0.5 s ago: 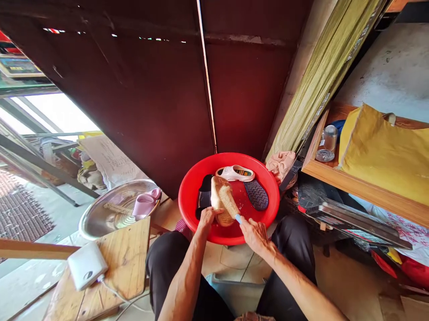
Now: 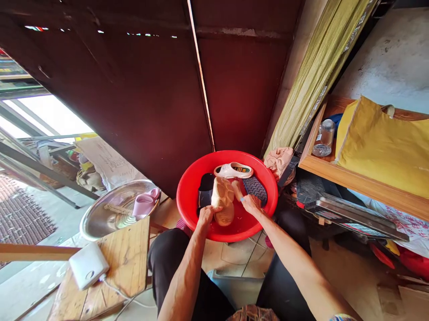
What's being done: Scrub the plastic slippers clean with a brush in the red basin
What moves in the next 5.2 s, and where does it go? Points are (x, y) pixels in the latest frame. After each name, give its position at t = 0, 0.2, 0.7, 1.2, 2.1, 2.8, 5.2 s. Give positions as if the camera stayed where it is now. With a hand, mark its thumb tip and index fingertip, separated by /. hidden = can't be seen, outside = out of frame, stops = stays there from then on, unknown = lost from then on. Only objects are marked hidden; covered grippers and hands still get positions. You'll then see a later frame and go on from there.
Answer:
scrub brush with blue handle: (239, 194) (245, 198) (236, 189) (236, 211) (238, 217) (239, 215) (253, 187)
right hand: (243, 201)/(243, 203) (251, 206)/(250, 208) (244, 199)/(241, 196) (243, 218)/(244, 219) (242, 223)/(243, 225) (249, 230)/(245, 224) (258, 193)/(257, 191)

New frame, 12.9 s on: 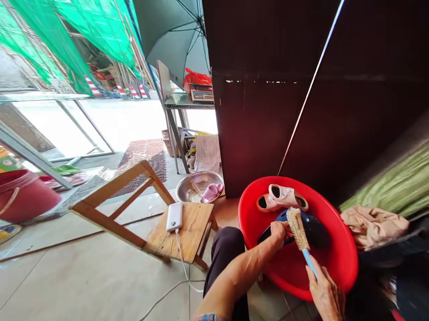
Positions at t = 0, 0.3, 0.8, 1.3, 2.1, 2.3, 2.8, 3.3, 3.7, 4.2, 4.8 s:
scrub brush with blue handle: (302, 243) (305, 240) (306, 240) (312, 247) (296, 234) (322, 245) (315, 250) (300, 221) (310, 236) (323, 271) (322, 266)
dark blue plastic slipper: (284, 226) (281, 226) (282, 224) (279, 222) (280, 223) (280, 223) (280, 224) (299, 243) (296, 240) (288, 239) (283, 241)
left hand: (291, 222)/(292, 228) (286, 221)/(294, 229) (284, 217)/(288, 220) (292, 221)/(288, 225) unknown
right hand: (312, 267)/(310, 256) (319, 266)/(315, 256) (317, 266)/(313, 258) (329, 275)/(321, 270) (316, 263)/(311, 250) (334, 273)/(328, 261) (336, 283)/(329, 269) (319, 247)/(312, 235) (330, 268)/(324, 255) (346, 306)/(339, 292) (349, 305)/(341, 293)

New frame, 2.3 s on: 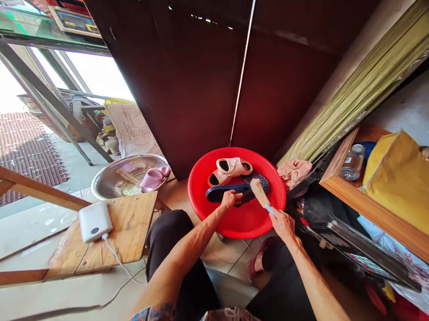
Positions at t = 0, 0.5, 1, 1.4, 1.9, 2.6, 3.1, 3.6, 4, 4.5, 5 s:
scrub brush with blue handle: (262, 197) (257, 202) (245, 183) (253, 193) (262, 215) (262, 212) (265, 198) (262, 210) (247, 209) (248, 213) (246, 212)
dark blue plastic slipper: (229, 191) (229, 191) (245, 202) (242, 200) (237, 201) (233, 205) (234, 201) (239, 202) (243, 203) (238, 196) (238, 195)
right hand: (269, 213)/(266, 207) (270, 219)/(266, 212) (259, 199)/(254, 192) (266, 211)/(263, 204) (276, 231)/(272, 224) (277, 229)/(273, 224) (275, 214)/(272, 207) (273, 226)/(269, 222) (252, 216)/(248, 217) (259, 228)/(254, 225) (256, 226)/(251, 223)

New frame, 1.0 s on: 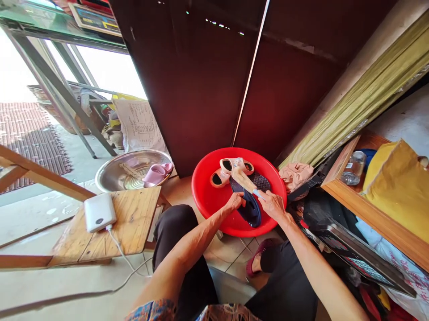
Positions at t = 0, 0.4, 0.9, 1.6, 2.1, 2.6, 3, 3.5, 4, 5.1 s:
scrub brush with blue handle: (247, 184) (254, 194) (262, 215) (262, 212) (265, 199) (262, 211) (248, 208) (249, 213) (247, 212) (260, 201)
dark blue plastic slipper: (246, 202) (244, 200) (238, 201) (234, 204) (235, 200) (240, 201) (244, 203) (240, 196) (240, 195) hidden
left hand: (246, 205)/(246, 202) (245, 204)/(245, 203) (245, 203)/(237, 201) (240, 206)/(235, 202) (234, 195)/(231, 194) unknown
right hand: (260, 200)/(256, 193) (267, 212)/(263, 205) (275, 231)/(271, 225) (277, 230)/(273, 225) (275, 215)/(272, 209) (273, 226)/(268, 222) (253, 215)/(248, 216) (259, 227)/(254, 225) (256, 225)/(252, 222) (261, 211)/(259, 206)

